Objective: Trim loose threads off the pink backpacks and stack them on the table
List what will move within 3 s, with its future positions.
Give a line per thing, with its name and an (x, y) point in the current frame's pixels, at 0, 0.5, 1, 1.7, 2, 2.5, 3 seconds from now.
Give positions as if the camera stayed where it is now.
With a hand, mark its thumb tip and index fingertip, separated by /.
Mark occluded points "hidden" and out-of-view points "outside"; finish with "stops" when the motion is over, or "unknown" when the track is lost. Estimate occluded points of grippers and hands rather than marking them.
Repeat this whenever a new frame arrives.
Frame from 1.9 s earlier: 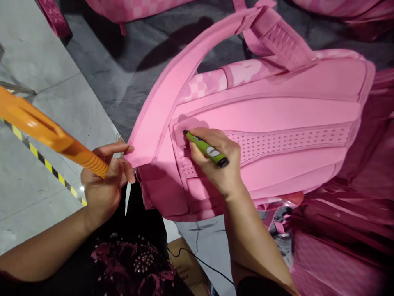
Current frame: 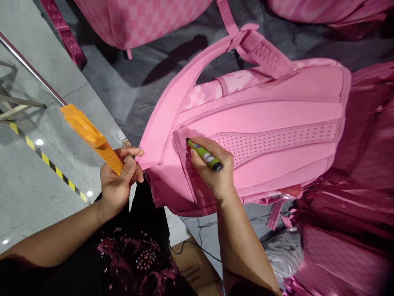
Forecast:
pink backpack with perforated back panel: (247, 138) (249, 137) (249, 137) (261, 137) (261, 138) (258, 136) (240, 146)
green marker pen: (205, 155) (204, 154) (211, 158) (201, 156) (209, 149) (216, 141) (201, 164)
orange air blow gun with metal nozzle: (85, 129) (89, 129) (78, 126) (79, 126) (83, 120) (87, 118) (82, 124)
left hand: (130, 156)/(139, 150) (133, 156)/(141, 150) (127, 153)/(134, 149) (130, 158)/(137, 154) (129, 155)/(137, 151) (129, 152)/(134, 151) (124, 158)/(129, 156)
right hand: (191, 149)/(187, 140) (190, 147)/(186, 140) (195, 150)/(193, 142) (191, 146)/(191, 137) (194, 137)/(193, 135) (197, 130)/(195, 132) (193, 153)/(195, 144)

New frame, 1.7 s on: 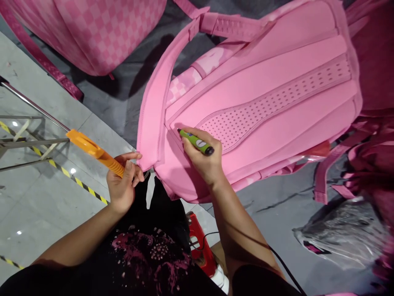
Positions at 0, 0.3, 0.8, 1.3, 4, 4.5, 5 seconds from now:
pink backpack with perforated back panel: (255, 105) (256, 107) (253, 106) (238, 121) stops
green marker pen: (196, 142) (204, 135) (211, 127) (200, 150) hidden hidden hidden
orange air blow gun with metal nozzle: (86, 145) (88, 140) (92, 138) (90, 143) (261, 244) (258, 239) (265, 239)
left hand: (131, 160)/(137, 156) (130, 158)/(137, 153) (130, 156)/(135, 154) (127, 162)/(133, 159) (276, 271)/(257, 255) (270, 266)/(253, 252) (282, 275)/(268, 258)
right hand: (184, 136)/(182, 128) (185, 127)/(185, 125) (186, 120)/(186, 123) (188, 142)/(188, 133) unknown

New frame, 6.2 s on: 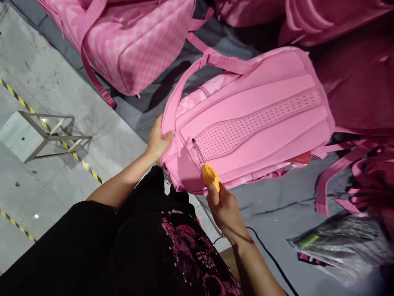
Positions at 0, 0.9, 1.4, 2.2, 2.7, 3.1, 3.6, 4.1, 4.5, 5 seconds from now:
pink backpack with perforated back panel: (247, 122) (251, 118) (253, 117) (255, 119) (255, 118) (256, 118) (259, 119) stops
orange air blow gun with metal nozzle: (210, 175) (209, 172) (203, 174) (201, 175) (200, 175) (199, 175) (199, 176) (201, 175) (203, 174) (197, 179)
left hand: (171, 133)/(165, 114) (173, 130)/(166, 113) (173, 130)/(166, 114) (174, 130)/(166, 114) (174, 130)/(166, 114) (175, 130)/(167, 111) (188, 126)/(185, 123) (184, 127)/(183, 126) (187, 124)/(188, 123) (189, 125)/(187, 124)
right hand: (209, 183)/(204, 189) (205, 180)/(199, 187) (202, 180)/(196, 182) (197, 181)/(193, 188) (197, 181)/(193, 189) stops

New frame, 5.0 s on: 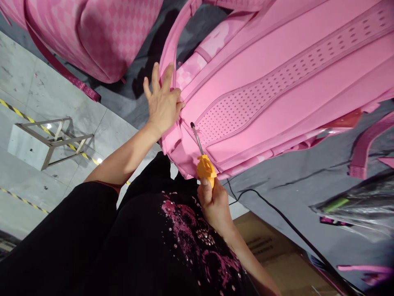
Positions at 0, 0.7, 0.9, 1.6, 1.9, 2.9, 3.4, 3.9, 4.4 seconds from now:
pink backpack with perforated back panel: (283, 78) (284, 78) (287, 75) (265, 93) (299, 140) (327, 138) (314, 137) (313, 138) (306, 132)
orange air blow gun with metal nozzle: (206, 169) (205, 171) (207, 170) (214, 181) (244, 218) (216, 236) (210, 231) (209, 228) (208, 226)
left hand: (188, 105)/(186, 105) (185, 107)/(185, 106) (193, 106)/(186, 103) (177, 111)/(165, 95) (203, 171)/(196, 157) (214, 184)/(208, 172) (211, 182)/(206, 167) (212, 182)/(207, 168) (209, 170)/(202, 160)
right hand: (203, 177)/(199, 184) (203, 178)/(200, 186) (204, 177)/(201, 185) (212, 191)/(202, 196) (244, 235)/(222, 228) (210, 246)/(197, 239) (209, 241)/(193, 225) (211, 241)/(190, 231) (206, 237)/(188, 228)

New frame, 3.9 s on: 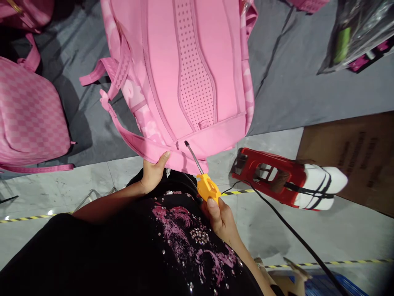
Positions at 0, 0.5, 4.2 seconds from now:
pink backpack with perforated back panel: (183, 64) (180, 65) (158, 69)
left hand: (169, 152)/(164, 146) (162, 147)/(158, 144) (175, 158)/(172, 148)

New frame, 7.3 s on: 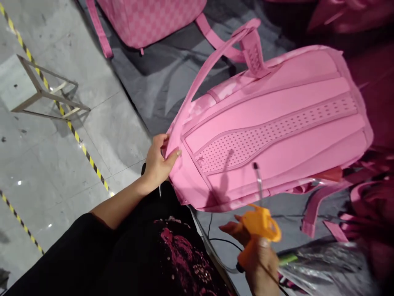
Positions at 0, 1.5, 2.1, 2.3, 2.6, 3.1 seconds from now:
pink backpack with perforated back panel: (268, 132) (276, 117) (268, 130) (269, 128) (265, 131) (269, 156)
orange air blow gun with metal nozzle: (260, 224) (185, 218) (187, 227) (183, 198) (183, 198) (187, 226)
left hand: (180, 151)/(169, 137) (192, 133)/(193, 101) (182, 170)/(195, 153) (179, 168)/(189, 153) (191, 124)/(186, 102) (230, 128)/(220, 125)
right hand: (251, 234)/(225, 226) (179, 222)/(169, 220) (178, 225)/(170, 215) (177, 202)/(174, 200) (176, 203)/(173, 198) (182, 235)/(173, 222)

